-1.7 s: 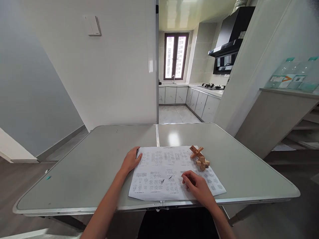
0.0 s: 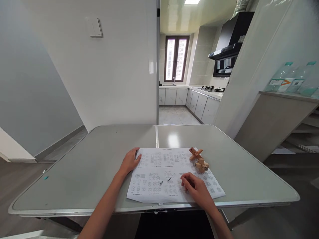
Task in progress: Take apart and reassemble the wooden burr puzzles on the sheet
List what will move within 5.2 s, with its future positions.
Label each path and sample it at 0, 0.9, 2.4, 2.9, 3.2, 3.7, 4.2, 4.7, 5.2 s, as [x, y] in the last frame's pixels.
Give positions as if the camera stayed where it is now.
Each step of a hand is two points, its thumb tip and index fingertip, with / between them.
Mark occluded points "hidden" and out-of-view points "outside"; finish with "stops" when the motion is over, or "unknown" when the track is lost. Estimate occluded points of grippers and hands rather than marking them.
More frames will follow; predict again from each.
flat-slat wooden cross puzzle: [196, 155] [196, 155] [196, 155] [196, 155] [196, 155] [194, 154] [191, 153] [157, 155] [157, 156]
left hand: [140, 154]/[140, 149] [140, 155]/[141, 149] [140, 154]/[141, 149] [140, 154]/[141, 149] [140, 154]/[141, 149] [140, 155]/[139, 148] [139, 154]/[139, 147] [159, 164]/[157, 149] [160, 163]/[157, 149]
right hand: [182, 178]/[181, 182] [182, 177]/[181, 182] [181, 178]/[181, 182] [181, 177]/[181, 182] [181, 178]/[181, 183] [196, 154]/[197, 153] [192, 150]/[194, 155] [163, 152]/[163, 154] [164, 154]/[162, 156]

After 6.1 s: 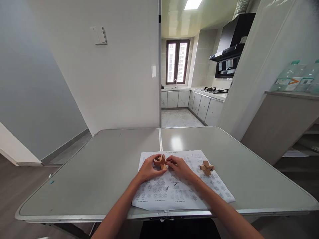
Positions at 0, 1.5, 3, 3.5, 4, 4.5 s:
left hand: [165, 171]/[163, 157] [165, 172]/[163, 156] [169, 175]/[169, 164] [168, 173]/[167, 167] [167, 168]/[164, 164] [166, 167]/[164, 162]
right hand: [167, 163]/[166, 165] [168, 162]/[166, 161] [170, 161]/[167, 161] [172, 157]/[170, 157] [170, 160]/[169, 161] [171, 159]/[169, 160]

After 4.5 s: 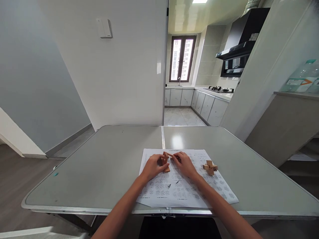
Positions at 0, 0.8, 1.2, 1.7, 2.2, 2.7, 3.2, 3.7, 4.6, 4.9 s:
flat-slat wooden cross puzzle: [166, 161] [167, 161] [167, 162] [167, 161] [170, 160] [167, 160] [165, 164] [154, 158] [146, 159] [146, 159]
left hand: [169, 164]/[166, 159] [170, 166]/[169, 163] [168, 167]/[170, 158] [169, 167]/[170, 161] [172, 174]/[171, 158] [170, 173]/[167, 153] [171, 173]/[170, 157] [160, 159]/[156, 153] [165, 169]/[168, 168] [166, 169]/[168, 169]
right hand: [173, 156]/[172, 157] [172, 157]/[169, 154] [167, 164]/[164, 159] [168, 159]/[164, 159] [178, 153]/[177, 151] [174, 157]/[171, 155] [170, 161]/[165, 162] [172, 160]/[169, 163] [172, 161]/[169, 164] [174, 162]/[169, 164]

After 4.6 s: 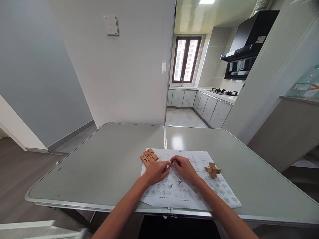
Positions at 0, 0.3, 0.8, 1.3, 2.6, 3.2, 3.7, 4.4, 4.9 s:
chunky wooden burr puzzle: [213, 171] [213, 171] [212, 169] [206, 166] [174, 163] [171, 164] stops
left hand: [168, 169]/[170, 168] [168, 169]/[170, 168] [167, 169]/[170, 169] [167, 169]/[170, 169] [170, 166]/[169, 163] [175, 174]/[172, 159] [173, 176]/[173, 159] [172, 173]/[172, 158] [171, 170]/[174, 159]
right hand: [175, 161]/[171, 164] [177, 162]/[172, 164] [207, 174]/[202, 159] [205, 170]/[202, 164] [175, 167]/[173, 158] [175, 166]/[175, 165] [175, 165]/[175, 165] [176, 165]/[175, 166] [176, 163]/[177, 168]

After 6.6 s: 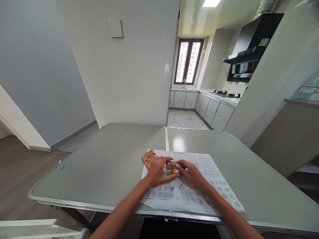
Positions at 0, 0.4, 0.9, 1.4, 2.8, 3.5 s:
left hand: [178, 176]/[174, 160] [180, 181]/[175, 159] [179, 178]/[177, 160] [179, 181]/[177, 160] [172, 163]/[169, 159] [174, 168]/[175, 161]

